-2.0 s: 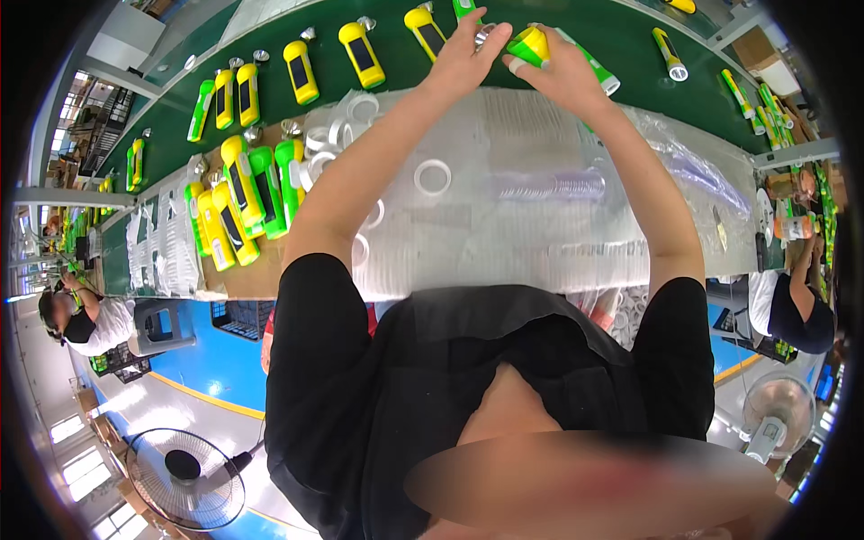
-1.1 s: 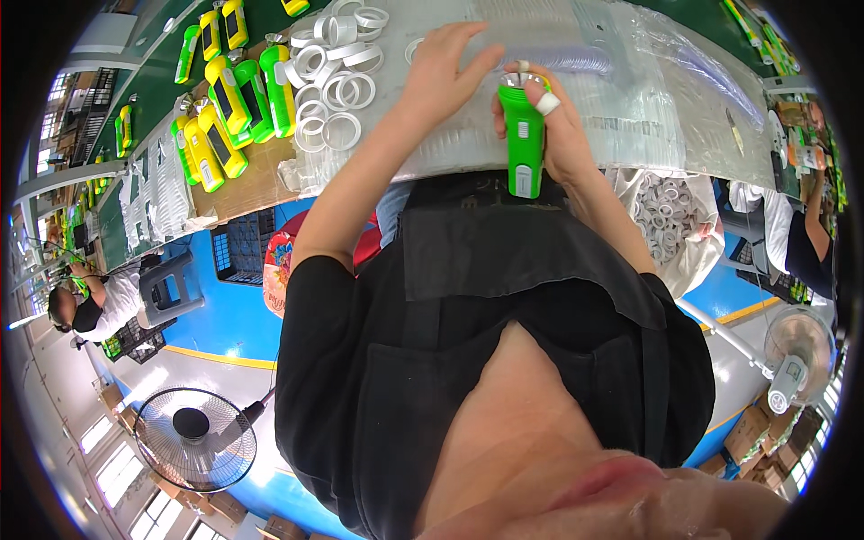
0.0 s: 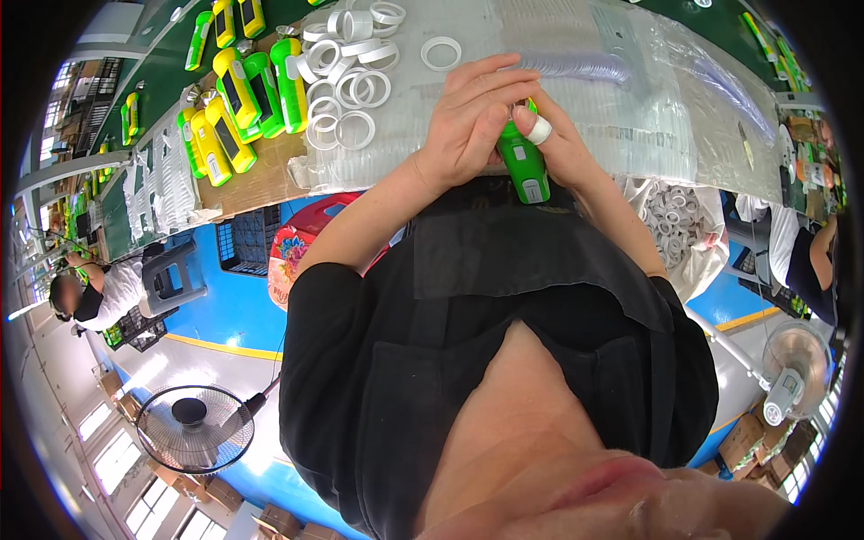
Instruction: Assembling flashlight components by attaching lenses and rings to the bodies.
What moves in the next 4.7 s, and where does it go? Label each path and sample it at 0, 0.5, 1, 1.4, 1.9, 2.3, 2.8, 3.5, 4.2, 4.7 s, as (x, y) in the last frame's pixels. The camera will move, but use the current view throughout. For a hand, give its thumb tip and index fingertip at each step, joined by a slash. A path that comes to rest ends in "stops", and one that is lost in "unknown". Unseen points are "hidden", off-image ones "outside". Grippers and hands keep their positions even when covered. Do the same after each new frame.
green and yellow flashlight: (522, 153) (534, 98) (540, 73) (538, 81) (547, 84) (552, 93) stops
white plastic ring: (440, 54) (440, 54) outside (515, 22) (558, 39) (570, 46) (577, 45) (582, 39) (590, 40) (588, 44)
clear plastic lens: (536, 66) (534, 58) (532, 38) (543, 37) (559, 37) hidden hidden hidden hidden hidden
left hand: (507, 110)/(534, 87) (471, 45)/outside (477, 17)/outside (514, 60)/(522, 27) (552, 79)/(558, 36) (578, 84)/(568, 42) (586, 80)/(581, 37) (586, 77)/(575, 38) (598, 78)/(588, 35) (591, 76)/(579, 36)
right hand: (515, 106)/(491, 92) (538, 68)/(506, 42) (528, 43)/(511, 21) (530, 41)/(506, 17) (571, 52)/(571, 19) (584, 69)/(589, 36) (587, 79)/(588, 36) (566, 48)/(601, 30) (593, 72)/(605, 33) (591, 35)/(607, 12)

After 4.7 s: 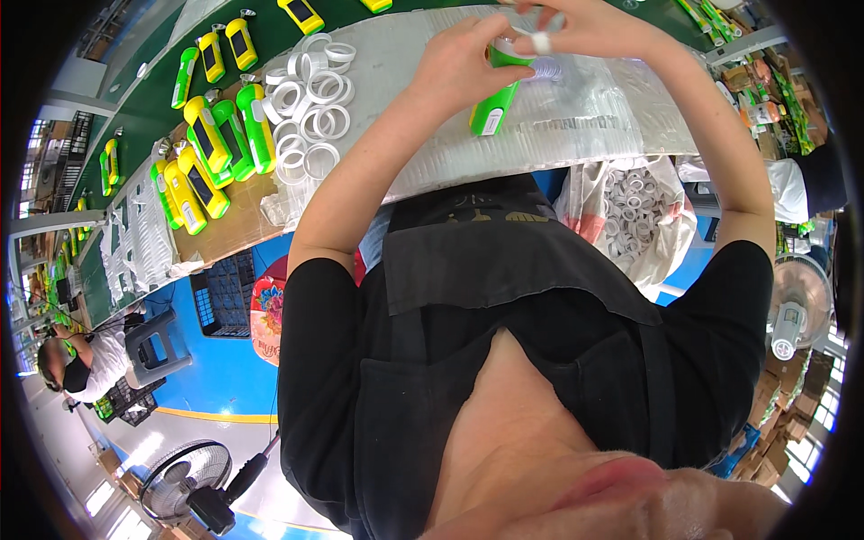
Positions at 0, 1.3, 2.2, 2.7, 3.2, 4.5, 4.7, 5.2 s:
green and yellow flashlight: (497, 92) outside outside stops
green and yellow flashlight: hidden outside (509, 82) (479, 151) (514, 139) (466, 83) (464, 84) (461, 89)
white plastic ring: (517, 42) outside (616, 4) stops
white plastic ring: hidden hidden (329, 131) (329, 131) (329, 131) (329, 131) (327, 150) (428, 22)
clear plastic lens: hidden hidden hidden hidden (448, 78) (466, 38) (461, 45) (459, 48)
left hand: (526, 75)/(510, 41) outside (476, 62)/(469, 45) (439, 82)/(470, 87) (462, 81)/(444, 51) (354, 148)/(333, 102) (340, 164)/(334, 122) (443, 56)/(410, 20)
right hand: (519, 33)/(530, 14) outside (501, 32)/(480, 44) (456, 112)/(435, 110) (518, 81)/(492, 76) (468, 41)/(438, 33) (458, 45)/(435, 35) (451, 53)/(438, 35)

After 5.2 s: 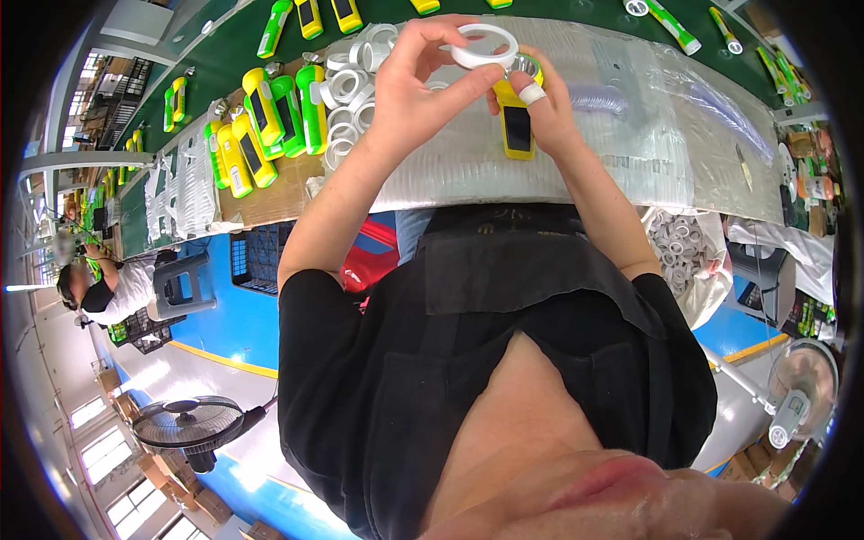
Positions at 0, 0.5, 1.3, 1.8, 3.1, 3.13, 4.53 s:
green and yellow flashlight: (517, 109) (518, 110) (532, 122) (540, 125) (536, 130) (535, 128) outside
white plastic ring: (482, 46) (510, 61) (548, 78) (560, 82) (557, 93) (556, 86) outside
left hand: (499, 78)/(469, 35) (512, 96)/(511, 68) (561, 112)/(545, 75) (576, 107)/(562, 72) (574, 107)/(557, 74) (572, 107)/(555, 74) outside
right hand: (512, 71)/(501, 49) (531, 64)/(520, 27) (560, 92)/(568, 64) (606, 138)/(573, 69) (609, 146)/(575, 72) (588, 121)/(584, 70) outside

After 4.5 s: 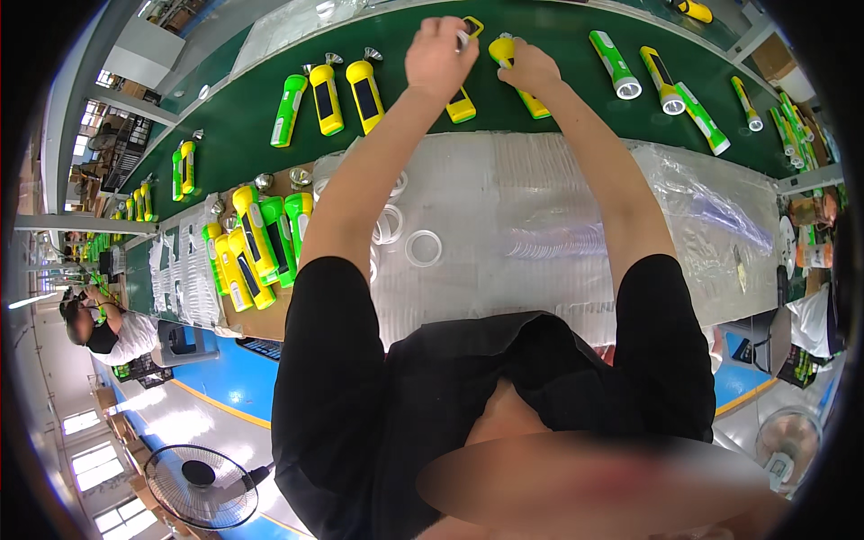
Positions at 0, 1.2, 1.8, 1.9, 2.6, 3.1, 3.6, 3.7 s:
green and yellow flashlight: (521, 77) (478, 400) (522, 365) (518, 369) (470, 390) (495, 337) stops
white plastic ring: (423, 248) (423, 248) (423, 248) (423, 248) (423, 248) (427, 235) (485, 250) (489, 255)
clear plastic lens: hidden hidden (502, 228) (518, 258) (516, 251) (514, 245) hidden hidden
left hand: (475, 44)/(460, 30) (507, 318)/(526, 296) (509, 248)/(507, 211) (512, 272)/(522, 237) (477, 312)/(499, 285) (436, 238)/(448, 204) (495, 273)/(493, 244) (496, 278)/(494, 249)
right hand: (499, 69)/(520, 42) (481, 306)/(467, 293) (542, 285)/(524, 265) (536, 289)/(517, 266) (487, 298)/(471, 277) (505, 251)/(493, 223) (502, 253)/(485, 211) (504, 253)/(490, 209)

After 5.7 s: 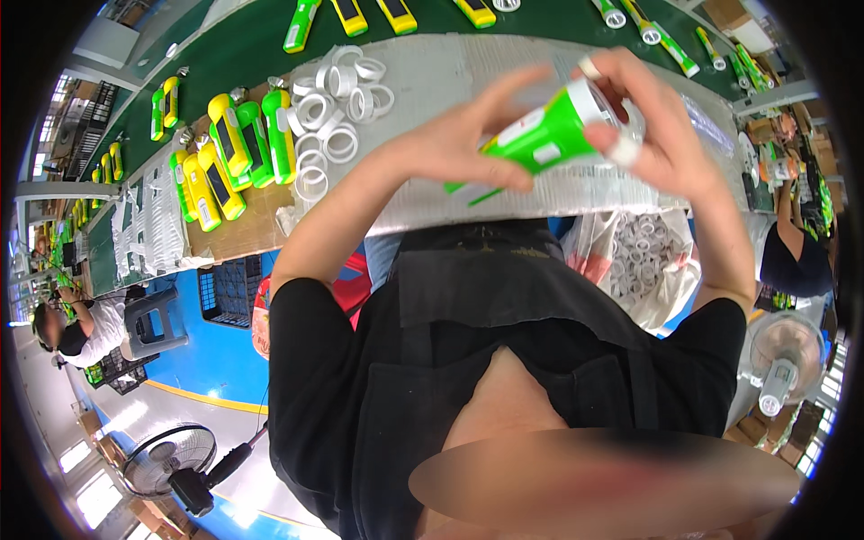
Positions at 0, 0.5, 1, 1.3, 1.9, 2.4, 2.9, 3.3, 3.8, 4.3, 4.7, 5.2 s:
green and yellow flashlight: (537, 140) outside outside stops
green and yellow flashlight: (474, 9) (474, 9) (496, 2) (527, 97) (493, 200) (528, 182) (514, 178) (480, 179) (484, 125) (487, 133) (491, 131) (496, 131)
white plastic ring: (591, 105) (577, 6) (605, 2) stops
white plastic ring: hidden hidden hidden hidden hidden hidden hidden hidden (362, 91) (507, 36) (488, 29) (485, 82)
clear plastic lens: hidden hidden hidden hidden hidden (481, 107) (503, 125) (495, 105) (484, 81) (481, 99) (483, 95) hidden
left hand: (528, 189)/(539, 70) (514, 23)/outside (522, 27)/(508, 10) (512, 93)/(503, 71) (487, 148)/(501, 133) (492, 118)/(480, 82) (490, 135)/(506, 113) (469, 131)/(487, 106) (382, 101)/(372, 88) (518, 56)/(496, 45) (498, 58)/(476, 49) (487, 116)/(480, 84)
right hand: (587, 128)/(585, 72) outside outside (529, 45)/(504, 48) (473, 154)/(457, 146) (538, 123)/(511, 113) (503, 126)/(482, 123) (477, 120)/(450, 118) (481, 85)/(460, 70) (472, 109)/(459, 85) (474, 104)/(464, 82) (506, 82)/(509, 38)

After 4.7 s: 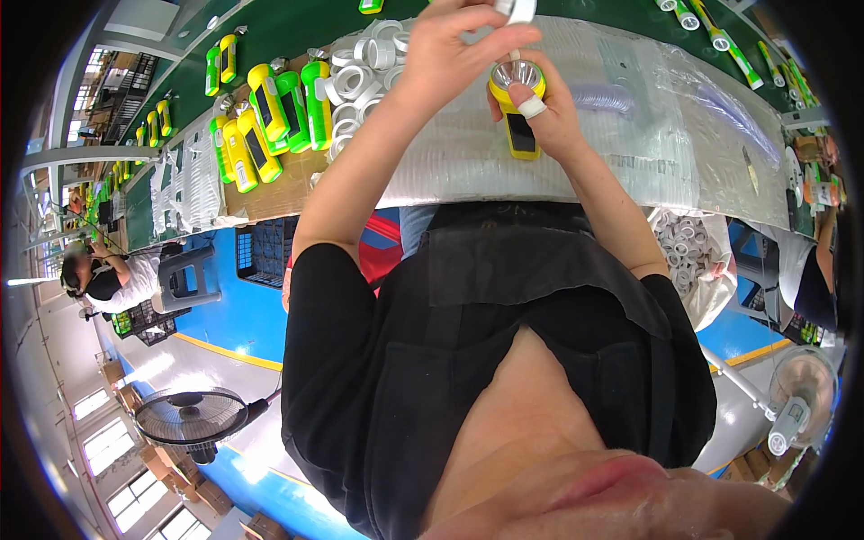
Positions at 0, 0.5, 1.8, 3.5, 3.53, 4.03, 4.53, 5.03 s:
green and yellow flashlight: (520, 112) (523, 111) (535, 119) outside outside hidden hidden hidden
green and yellow flashlight: hidden hidden hidden (559, 114) (557, 123) (525, 174) (568, 176) (547, 169)
white plastic ring: (514, 8) (512, 62) (550, 76) outside outside hidden hidden hidden
clear plastic lens: hidden hidden hidden hidden hidden hidden (524, 89) (543, 111)
left hand: (528, 38)/(507, 29) (518, 96)/(511, 64) (563, 112)/(546, 71) (537, 56)/(533, 34) (538, 52)/(535, 31) (519, 115)/(535, 114) (533, 91)/(524, 59) (529, 113)/(548, 98)
right hand: (506, 84)/(498, 61) (537, 63)/(541, 19) (553, 80)/(563, 54) (542, 68)/(526, 67) (538, 83)/(522, 78) (502, 132)/(489, 119) (581, 121)/(563, 107) (544, 113)/(523, 105)

